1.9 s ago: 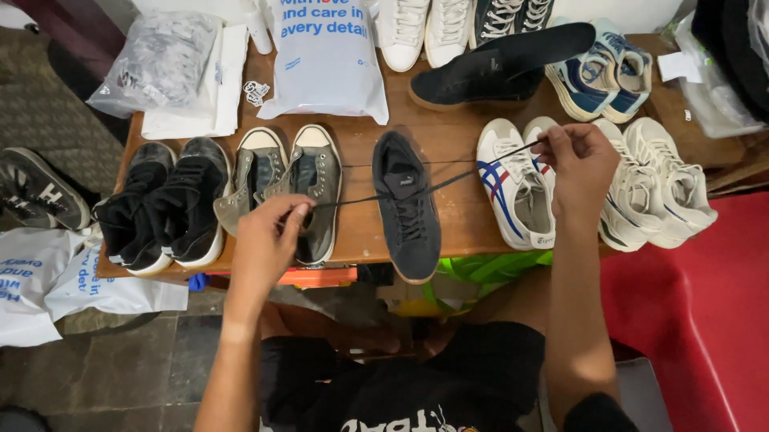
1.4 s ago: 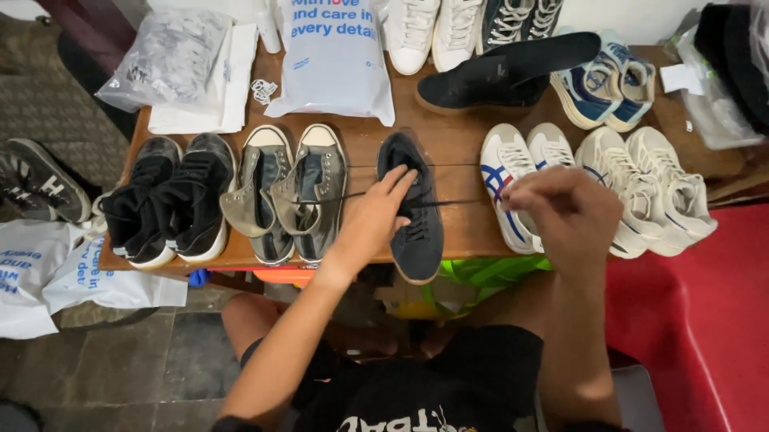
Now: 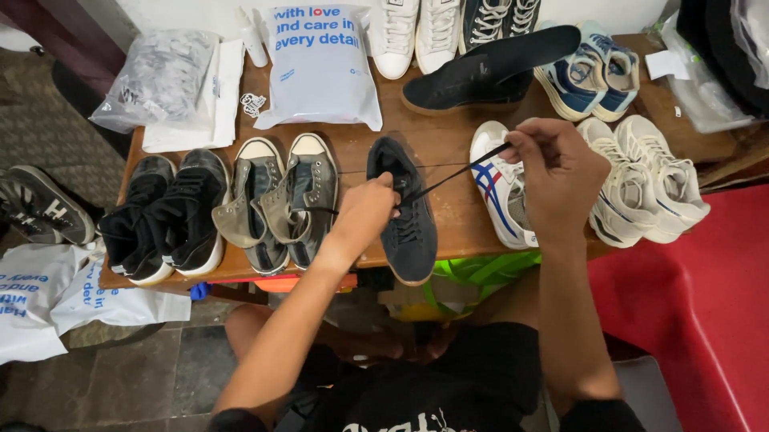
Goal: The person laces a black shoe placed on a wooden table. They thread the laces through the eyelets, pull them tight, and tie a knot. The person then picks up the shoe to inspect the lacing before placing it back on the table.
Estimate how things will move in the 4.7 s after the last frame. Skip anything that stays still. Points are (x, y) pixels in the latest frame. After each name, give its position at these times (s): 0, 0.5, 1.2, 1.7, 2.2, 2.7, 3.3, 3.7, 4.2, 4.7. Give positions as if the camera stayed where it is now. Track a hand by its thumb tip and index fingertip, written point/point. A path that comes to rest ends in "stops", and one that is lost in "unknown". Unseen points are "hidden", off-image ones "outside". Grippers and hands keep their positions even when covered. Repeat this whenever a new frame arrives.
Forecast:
black shoelace: (421, 193) (433, 197) (436, 209) (418, 208) (421, 205) (418, 202) (426, 197) (423, 204) (403, 205) (374, 203)
left hand: (392, 214)/(389, 211) (435, 202)/(434, 201) (438, 218)/(441, 215) (413, 205)/(415, 212) (408, 196)/(407, 194) (412, 198)/(410, 196) (403, 195)/(403, 199) (409, 190)/(408, 186) (377, 204)/(379, 202) (295, 207)/(296, 204)
right hand: (514, 128)/(522, 130) (484, 165)/(488, 159) (447, 195)/(441, 192) (431, 194)/(431, 189) (424, 194)/(427, 194) (417, 194)/(421, 193) (450, 174)/(453, 173) (454, 197)/(437, 170) (416, 184)/(410, 185) (415, 181)/(409, 178)

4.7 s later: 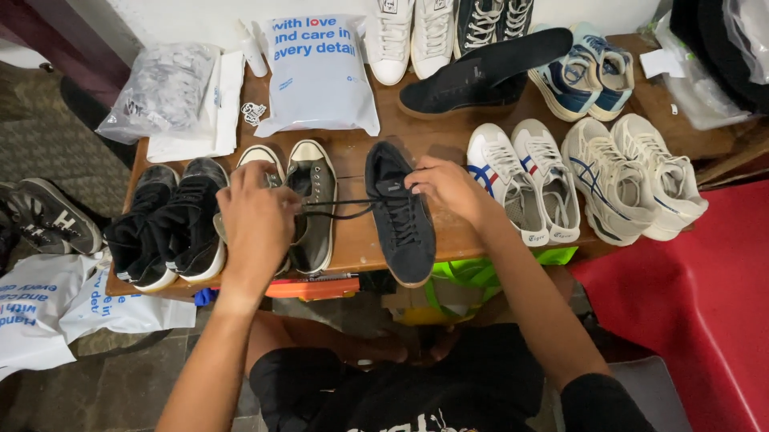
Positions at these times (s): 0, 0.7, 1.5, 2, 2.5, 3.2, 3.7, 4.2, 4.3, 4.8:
black shoelace: (370, 205) (370, 194) (405, 199) (404, 204) (388, 211) (377, 212) (379, 213) (384, 214) stops
left hand: (293, 211)/(294, 207) (327, 172)/(328, 169) (376, 213)/(372, 215) (395, 237)/(387, 229) (395, 215)/(387, 183) (320, 228)/(327, 218) (330, 235)/(332, 225) (337, 230)/(332, 229) (332, 231)/(328, 227) (357, 221)/(349, 213)
right hand: (411, 183)/(405, 180) (400, 184)/(390, 175) (449, 165)/(435, 178) (435, 179)/(421, 184) (387, 202)/(381, 202) (413, 202)/(405, 194) (430, 214)/(425, 205) stops

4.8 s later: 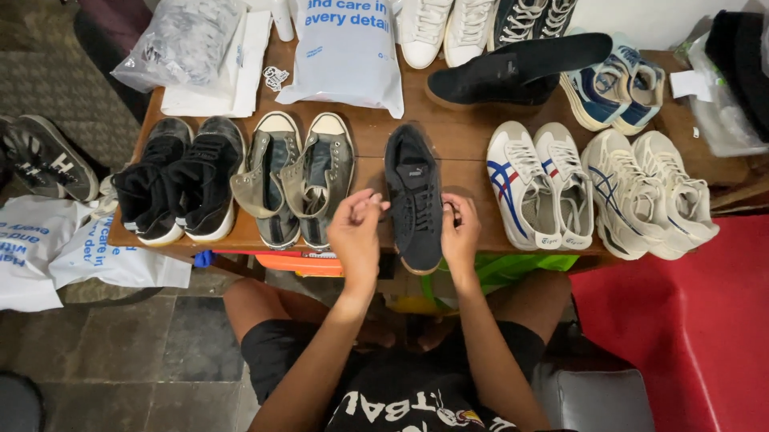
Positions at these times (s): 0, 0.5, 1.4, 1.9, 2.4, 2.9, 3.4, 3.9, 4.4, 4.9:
black shoelace: (406, 200) (405, 201) (398, 203) (404, 196) (416, 168) (414, 166) (413, 164) (415, 183) (422, 193) (422, 193)
left hand: (378, 200)/(370, 191) (382, 189)/(385, 188) (387, 184)/(387, 185) (387, 172)/(395, 170) (389, 162)/(397, 173) (400, 181)/(398, 173) (397, 179)/(403, 162) (407, 161)/(408, 161) (394, 158)/(388, 154) (412, 146)/(410, 155)
right hand: (448, 207)/(444, 196) (445, 206)/(442, 195) (410, 178)/(398, 177) (405, 178)/(404, 179) (457, 129)/(457, 130) (447, 114)/(446, 116) (441, 107)/(442, 110) (413, 134)/(408, 109) (426, 165)/(414, 159) (441, 164)/(436, 155)

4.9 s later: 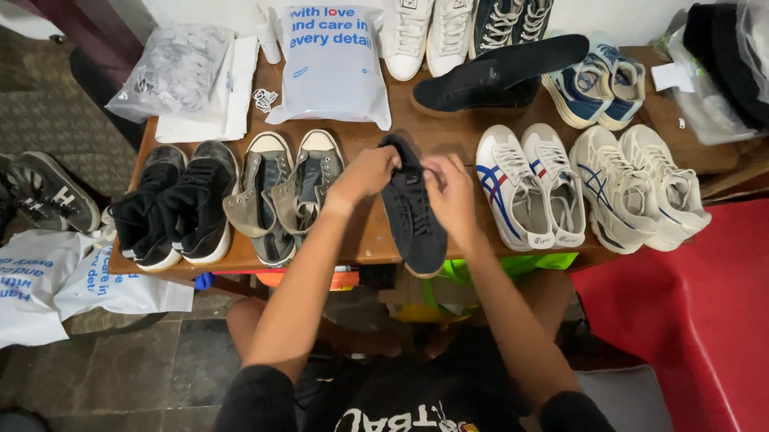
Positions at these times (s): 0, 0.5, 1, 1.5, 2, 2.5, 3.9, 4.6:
black shoelace: (412, 204) (411, 207) (413, 216) (432, 200) (428, 204) (432, 217) (446, 193) (424, 204)
left hand: (399, 155)/(398, 165) (421, 179)/(408, 173) (405, 175)/(406, 173) (411, 173)/(414, 177) (408, 178)/(409, 181) (409, 168)/(416, 167) (448, 198)/(453, 198) (410, 188)/(413, 189)
right hand: (426, 171)/(421, 163) (409, 212)/(415, 212) (425, 220)/(420, 213) (503, 203)/(506, 200) (498, 191)/(500, 187) (496, 197)/(482, 196) (457, 195)/(448, 183) (425, 195)/(431, 190)

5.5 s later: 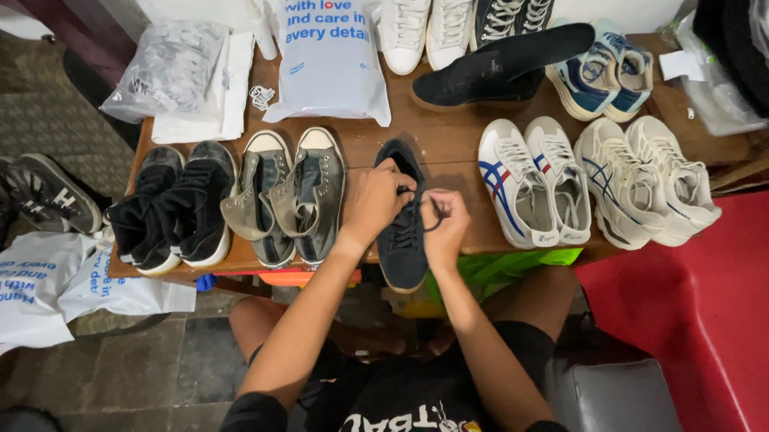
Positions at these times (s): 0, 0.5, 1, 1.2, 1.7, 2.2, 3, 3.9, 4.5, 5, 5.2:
black shoelace: (417, 206) (418, 205) (417, 203) (406, 199) (397, 196) (391, 190) (390, 213) stops
left hand: (412, 193)/(415, 189) (414, 192)/(415, 193) (405, 187)/(410, 191) (386, 181)/(390, 184) (353, 176)/(356, 177) (332, 172)/(331, 173) (397, 187)/(400, 171) (388, 204)/(377, 178) (382, 205)/(371, 176) (379, 207)/(366, 177) (376, 209)/(364, 179)
right hand: (427, 198)/(431, 195) (422, 200)/(425, 191) (415, 193)/(420, 183) (416, 194)/(419, 183) (416, 203)/(416, 185) (427, 200)/(415, 183) (425, 160)/(416, 161) (407, 178)/(390, 179) (396, 167)/(389, 168) (394, 170)/(387, 162) (424, 171)/(417, 162)

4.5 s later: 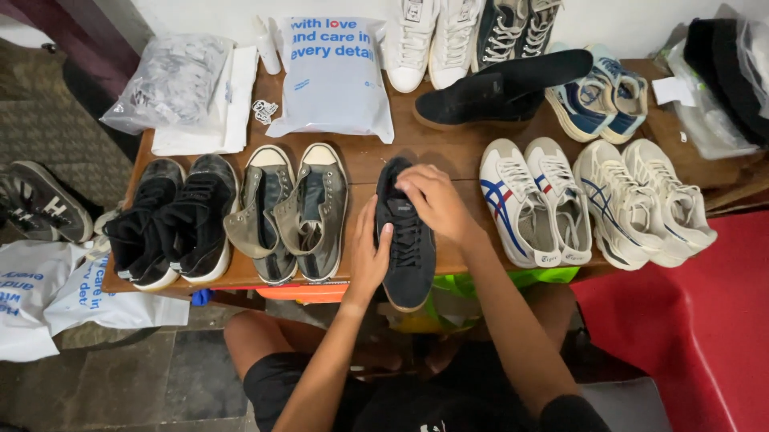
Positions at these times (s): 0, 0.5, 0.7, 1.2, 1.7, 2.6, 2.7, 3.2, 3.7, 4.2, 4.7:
black suede sneaker: (406, 234) (404, 234) (403, 234) (408, 210) (410, 198) (412, 195) (408, 197) (406, 195) (354, 209) (338, 208) (431, 208)
black suede sneaker with insole sticking out: (488, 96) (488, 96) (488, 96) (488, 96) (488, 96) (491, 93) (487, 93) (516, 74) (461, 156) (412, 211) (399, 143)
left hand: (387, 224)/(376, 195) (384, 226)/(372, 195) (382, 228)/(370, 197) (393, 205)/(384, 179) (379, 200)/(381, 177) (405, 199)/(378, 167) (406, 199)/(373, 164) (397, 195)/(378, 177) (334, 213)/(309, 187) (313, 216)/(290, 187) (410, 212)/(398, 174)
right hand: (402, 186)/(395, 187) (400, 188)/(392, 180) (430, 191)/(423, 181) (417, 220)/(433, 195) (432, 209)/(445, 189) (520, 92)/(528, 99) (521, 89)/(529, 96) (580, 51)/(587, 64) (501, 110)/(495, 112) (413, 153)/(406, 147) (445, 118)/(432, 103)

